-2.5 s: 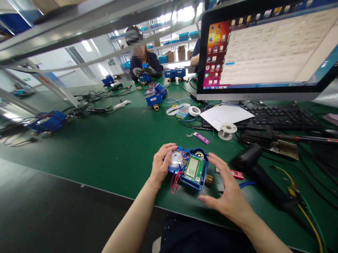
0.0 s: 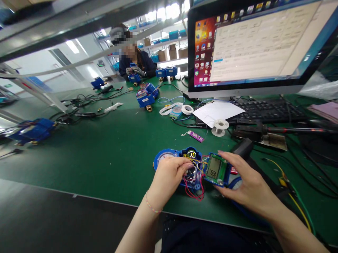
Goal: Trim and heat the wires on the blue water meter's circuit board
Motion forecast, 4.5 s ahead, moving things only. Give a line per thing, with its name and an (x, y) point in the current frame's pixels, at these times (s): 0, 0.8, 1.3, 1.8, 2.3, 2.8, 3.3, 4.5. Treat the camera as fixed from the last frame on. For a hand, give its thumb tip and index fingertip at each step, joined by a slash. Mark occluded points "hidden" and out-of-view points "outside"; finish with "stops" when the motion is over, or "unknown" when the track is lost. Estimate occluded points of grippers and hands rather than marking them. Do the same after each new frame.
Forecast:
blue water meter: (185, 169) (188, 170) (186, 172) (186, 172) (185, 172) (186, 171) (187, 170) (185, 181)
green circuit board with LCD: (217, 169) (218, 175) hidden hidden hidden hidden (219, 187) (219, 187)
red lighter: (234, 171) hidden hidden hidden hidden hidden (226, 169) (214, 247)
left hand: (190, 164)/(194, 167) (187, 153)/(187, 159) (190, 160)/(188, 151) (183, 160)/(184, 162) (186, 160)/(186, 163) (188, 159)/(187, 164) (183, 163)/(187, 160) (186, 189)/(188, 194)
right hand: (218, 179)/(218, 154) (217, 187)/(220, 158) (198, 161)/(192, 156) (198, 157)/(195, 161) (200, 157)/(198, 161) (201, 159)/(199, 164) (229, 161)/(220, 158) (210, 212)/outside

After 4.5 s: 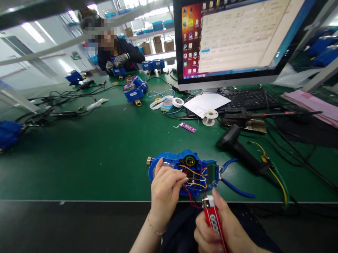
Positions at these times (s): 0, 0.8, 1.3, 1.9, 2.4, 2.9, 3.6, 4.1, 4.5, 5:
blue water meter: (182, 169) (183, 167) (184, 164) (183, 159) (182, 157) (181, 156) stops
red lighter: (213, 220) (198, 202) (197, 196) (195, 188) (196, 185) (197, 183) (197, 179) stops
left hand: (184, 175)/(186, 180) (184, 171)/(185, 175) (184, 169)/(184, 172) (184, 164)/(184, 167) (182, 162)/(183, 165) (182, 161)/(182, 164) stops
right hand: (208, 191)/(216, 238) (193, 181)/(200, 211) (191, 177)/(200, 206) (190, 170)/(198, 194) (191, 168)/(199, 192) (192, 167)/(200, 191) (192, 164)/(200, 187) stops

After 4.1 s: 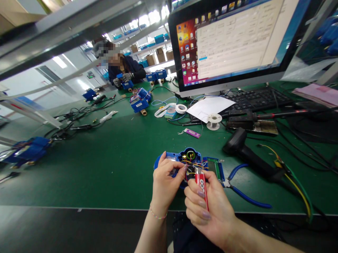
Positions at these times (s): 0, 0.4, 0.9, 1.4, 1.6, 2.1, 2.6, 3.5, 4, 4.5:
red lighter: (202, 187) (201, 185) (201, 185) (202, 184) (201, 184) (201, 185) (200, 184) (197, 188) (224, 167) (221, 152)
left hand: (185, 167)/(185, 171) (185, 166)/(185, 170) (185, 166)/(184, 169) (185, 166)/(184, 169) (185, 166)/(185, 169) (185, 166)/(185, 169) (185, 165)/(185, 170) (185, 167)/(186, 171) (185, 162)/(188, 165) (183, 161)/(180, 151)
right hand: (197, 172)/(204, 194) (198, 169)/(205, 194) (197, 170)/(204, 194) (197, 171)/(204, 193) (197, 168)/(204, 193) (197, 171)/(205, 194) (197, 168)/(203, 194) (194, 173)/(198, 196) (206, 162)/(202, 159) (207, 150)/(203, 148)

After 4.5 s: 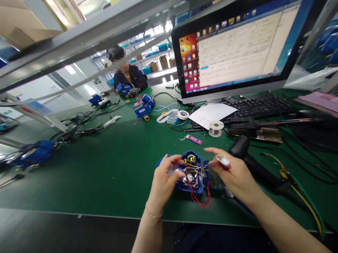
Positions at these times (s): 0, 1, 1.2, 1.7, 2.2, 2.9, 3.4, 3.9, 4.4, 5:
blue water meter: (185, 174) (184, 172) (180, 171) (179, 174) (179, 173) (174, 177) (179, 170) (184, 172) (186, 176) (180, 170)
green circuit board with LCD: (214, 177) (214, 166) (191, 163) (188, 165) (189, 171) (188, 175) (191, 165) (194, 159) (197, 171) (189, 158)
red lighter: (222, 161) (237, 164) (214, 155) (212, 167) (226, 155) (193, 148) stops
left hand: (185, 169)/(182, 159) (182, 190)/(171, 151) (180, 187)/(166, 149) (180, 189)/(165, 151) (183, 205)/(165, 157) (174, 188)/(145, 167) (178, 184)/(154, 164) (179, 198)/(158, 159) (182, 198)/(160, 161) (174, 198)/(149, 155)
right hand: (208, 159)/(205, 156) (215, 181)/(220, 162) (193, 181)/(203, 161) (197, 179)/(200, 172) (212, 163)/(219, 159) (186, 203)/(191, 154) (193, 195)/(193, 149) (197, 184)/(194, 146) (202, 194)/(198, 152) (193, 190)/(190, 144)

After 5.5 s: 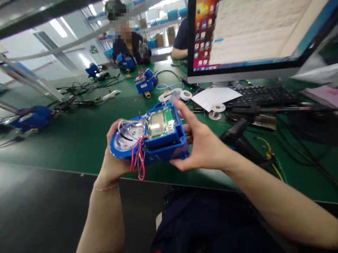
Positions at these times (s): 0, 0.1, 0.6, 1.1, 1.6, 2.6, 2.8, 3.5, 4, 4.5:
blue water meter: (149, 137) (157, 146) (175, 150) (184, 150) (185, 152) (176, 149) (177, 150) (174, 148) (175, 151) (174, 148)
green circuit board with LCD: (161, 124) (169, 135) (185, 148) (202, 148) (203, 152) (194, 142) (188, 140) (187, 144) (189, 146) (184, 149)
left hand: (148, 171)/(125, 127) (153, 168)/(135, 129) (166, 168)/(158, 132) (177, 172)/(163, 130) (177, 172)/(164, 137) (169, 170)/(160, 143) (169, 169)/(159, 138) (168, 163)/(157, 136) (169, 166)/(155, 141) (166, 162)/(163, 133)
right hand: (174, 168)/(175, 103) (176, 164)/(180, 114) (188, 170)/(192, 130) (196, 165)/(199, 127) (198, 168)/(196, 132) (191, 159)/(184, 128) (186, 156)/(179, 127) (190, 163)/(188, 125) (195, 149)/(193, 134) (213, 149)/(211, 137)

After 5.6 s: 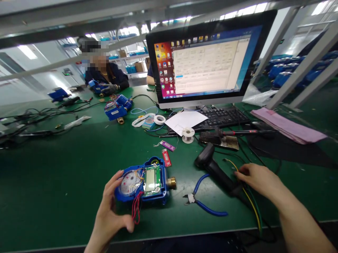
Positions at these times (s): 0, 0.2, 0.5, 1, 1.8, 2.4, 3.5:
green circuit board with LCD: (153, 180) (153, 180) (153, 180) (153, 180) (153, 186) stops
yellow and green test cable: (242, 180) (242, 181) (190, 242) (149, 233) (155, 229) (156, 228) (157, 226)
left hand: (134, 222)/(121, 180) (122, 221)/(102, 194) (165, 226)/(175, 226) (141, 209)/(142, 206) (145, 208)/(148, 205) (146, 207)/(148, 204) (148, 206)/(150, 203)

